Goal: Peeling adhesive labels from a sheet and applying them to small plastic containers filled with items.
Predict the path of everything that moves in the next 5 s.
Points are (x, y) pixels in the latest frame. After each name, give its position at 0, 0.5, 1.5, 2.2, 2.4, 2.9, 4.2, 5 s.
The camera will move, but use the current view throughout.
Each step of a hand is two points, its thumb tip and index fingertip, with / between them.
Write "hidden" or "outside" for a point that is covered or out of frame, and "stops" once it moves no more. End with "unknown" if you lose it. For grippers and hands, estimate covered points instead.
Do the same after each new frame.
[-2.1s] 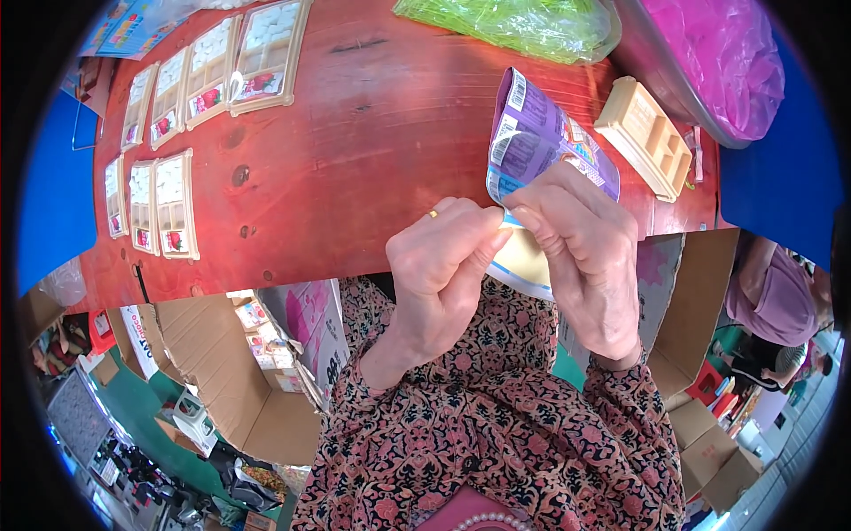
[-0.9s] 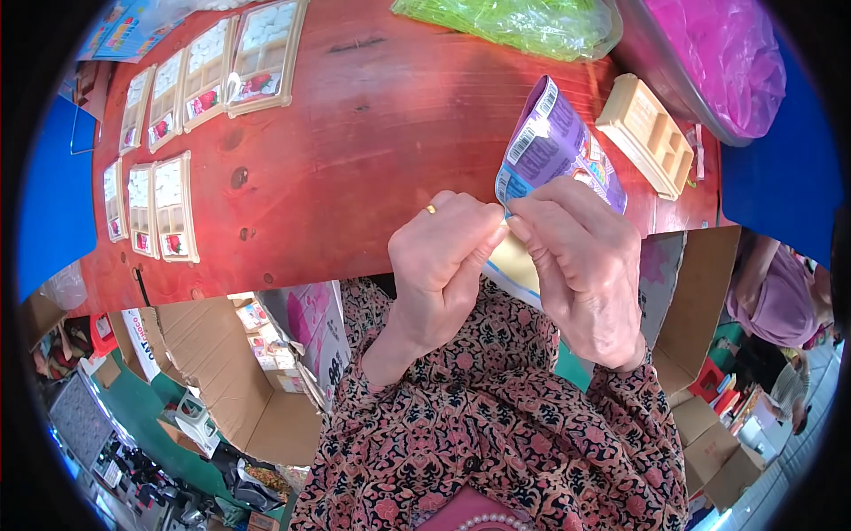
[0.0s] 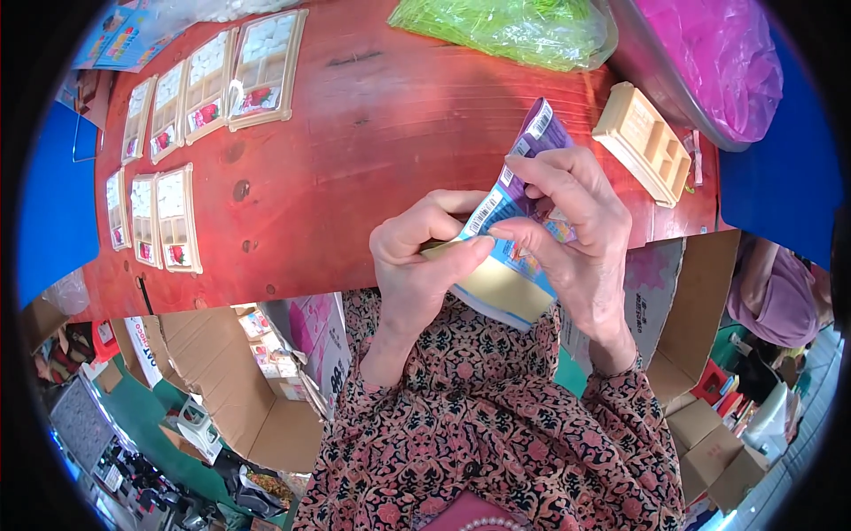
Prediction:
label sheet with yellow backing: (521, 232) (537, 226) (528, 228) (532, 172) (524, 178) stops
blue label strip: (521, 247) (519, 258) (517, 253) (748, 317) (735, 309) (612, 292) (310, 255) (300, 220)
purple label strip: (539, 192) (564, 172) (544, 167) (552, 154) stops
beige candy container: (265, 69) (265, 69) (265, 69) (265, 69) (265, 69) (287, 84) (281, 218) (281, 218)
left hand: (484, 246)/(470, 251) (490, 262)/(481, 267) (484, 254)/(475, 257) (453, 164)/(454, 164) (438, 129)/(427, 115) (324, 93)/(285, 60) (245, 250)/(253, 252) (238, 218)/(253, 223)
right hand: (501, 231)/(512, 167) (527, 236)/(520, 205) (522, 227)/(511, 213) (797, 288)/(798, 288) (790, 258)/(787, 266) (631, 187)/(623, 161) (357, 262)/(358, 246) (338, 224)/(347, 205)

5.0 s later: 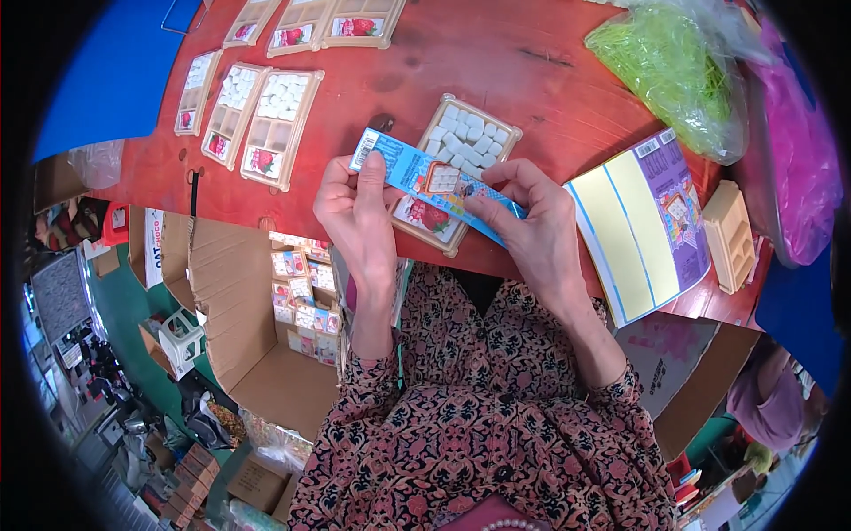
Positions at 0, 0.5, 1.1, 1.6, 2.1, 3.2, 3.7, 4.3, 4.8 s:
blue label strip: (439, 182) (435, 178) (436, 181) (407, 248) (404, 259) (472, 357) (465, 361) (468, 357) (471, 354)
beige candy container: (455, 173) (455, 173) (455, 173) (407, 234) (388, 251) (473, 384) (468, 375) (467, 369) (470, 365)
left hand: (372, 151)/(381, 163) (375, 150)/(382, 164) (376, 163)/(374, 168) (357, 261)/(359, 260) (374, 283)/(351, 261) (436, 366)/(440, 347) (454, 367)/(450, 353) (461, 357)/(450, 326) (467, 353)/(452, 327)
right hand: (477, 202)/(488, 188) (477, 195)/(490, 187) (476, 196)/(494, 191) (447, 238)/(464, 226) (449, 251)/(484, 222) (501, 376)/(487, 357) (498, 370)/(484, 359) stops

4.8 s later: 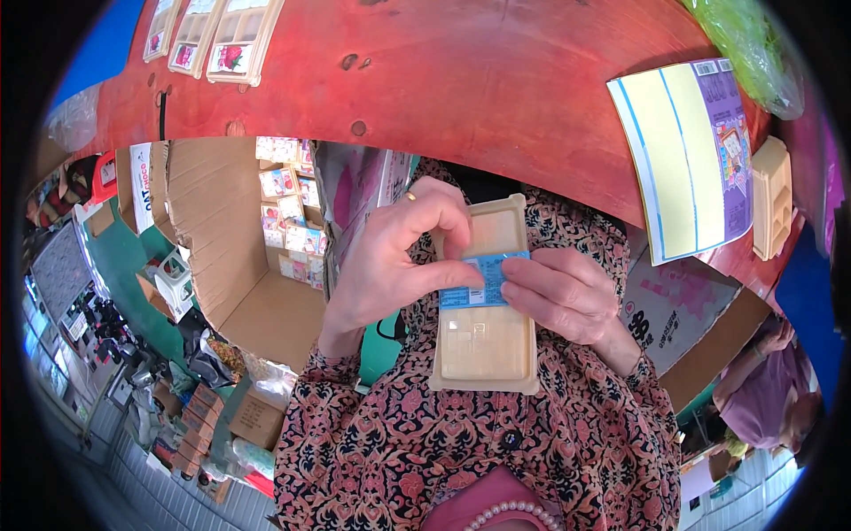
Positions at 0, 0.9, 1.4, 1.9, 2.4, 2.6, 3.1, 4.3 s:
blue label strip: (481, 281) (476, 288) (318, 268) (297, 220) hidden hidden hidden hidden
beige candy container: (484, 297) (502, 318) (291, 244) (295, 220) hidden hidden hidden hidden
left hand: (476, 279)/(459, 244) (428, 385)/(473, 274) (315, 274)/(304, 241) (294, 215)/(291, 206) (287, 197)/(279, 196) (221, 194)/(216, 179) (489, 13)/outside outside
right hand: (516, 299)/(504, 287) (507, 292)/(506, 266) (471, 262)/(470, 211) outside unknown

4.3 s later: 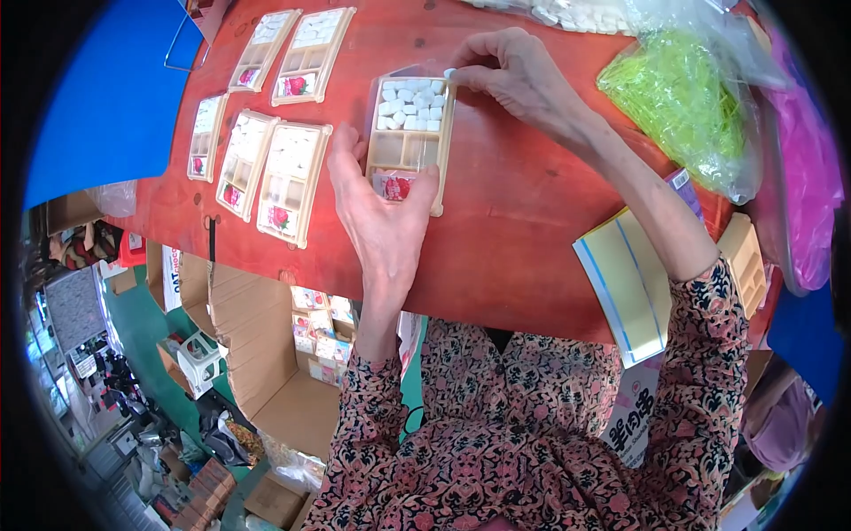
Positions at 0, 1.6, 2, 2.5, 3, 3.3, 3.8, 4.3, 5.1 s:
purple label strip: (682, 194) (682, 194) (682, 194) (682, 194) (682, 194) (682, 194) (671, 214) (660, 234) (632, 230)
beige candy container: (410, 141) (409, 147) (410, 147) (411, 150) (413, 147) (418, 148) (412, 143) (422, 154) (422, 154)
left hand: (428, 173)/(346, 127) (425, 175)/(352, 136) (426, 175)/(353, 136) (429, 177)/(357, 135) (460, 182)/(398, 133) (473, 193)/(417, 130) (452, 181)/(403, 124) (532, 222)/(505, 147) (597, 244)/(602, 240)
right hand: (460, 76)/(459, 77) (482, 142)/(444, 105) (474, 147)/(427, 107) (508, 126)/(440, 95) (461, 109)/(443, 84) (448, 123)/(436, 88) (604, 213)/(602, 155) (669, 234)/(694, 195) (633, 241)/(654, 209)

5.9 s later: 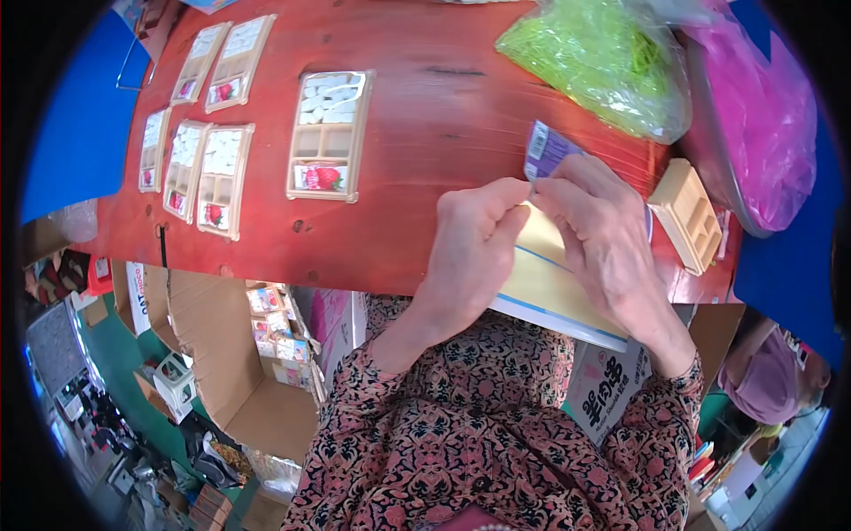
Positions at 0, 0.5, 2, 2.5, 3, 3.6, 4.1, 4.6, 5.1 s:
label sheet with yellow backing: (552, 252) (542, 243) (574, 186) stops
purple label strip: (565, 192) (573, 196) (699, 236) (481, 224) (360, 228) (345, 177) (352, 174) (331, 265) (334, 284)
beige candy container: (328, 135) (328, 135) (349, 137) (326, 174) (326, 174) (326, 174) (333, 175) (322, 259) (316, 282)
left hand: (525, 210)/(531, 200) (519, 209)/(525, 196) (388, 139)/(326, 94) (452, 326)/(412, 178) (336, 234)/(326, 196) (319, 168)/(317, 182) (329, 174)/(318, 181) (314, 265)/(302, 267) (323, 299)/(321, 278)
right hand: (559, 221)/(546, 200) (548, 220)/(546, 203) (797, 226)/(774, 190) (507, 196)/(520, 202) (433, 250)/(440, 207) (394, 174)/(412, 166) (397, 171)/(421, 163) (374, 253)/(395, 244) (368, 276)/(387, 259)

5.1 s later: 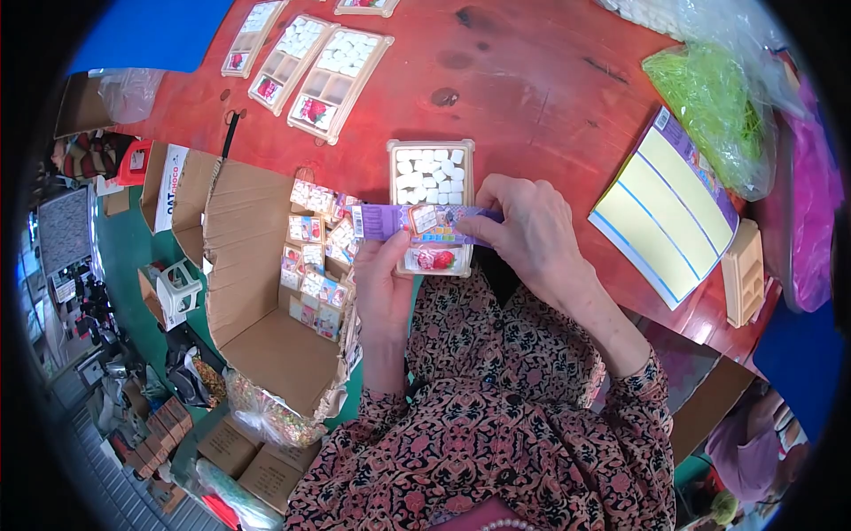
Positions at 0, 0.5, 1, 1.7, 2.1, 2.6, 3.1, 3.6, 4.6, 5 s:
purple label strip: (428, 223) (408, 257) (413, 267) (473, 341) (482, 354) (487, 347) (491, 344) (487, 343) (488, 302) (494, 317)
beige candy container: (431, 208) (412, 224) (514, 300) (497, 369) (505, 364) (509, 355) (510, 352) (501, 353) (490, 281) (493, 296)
left hand: (400, 237)/(403, 216) (382, 282)/(373, 238) (415, 288)/(434, 267) (459, 343)/(456, 331) (471, 373)/(462, 347) (475, 363)/(461, 336) (486, 348)/(473, 328) (494, 327)/(476, 313) (482, 293)/(494, 282) (493, 317)/(504, 294)
right hand: (466, 226)/(490, 215) (458, 272)/(472, 250) (484, 303)/(483, 274) (498, 356)/(492, 327) (502, 363)/(496, 337) (506, 355)/(502, 330) (510, 351)/(505, 329) (507, 352)/(502, 330) (502, 302)/(491, 273) (521, 258)/(507, 251)

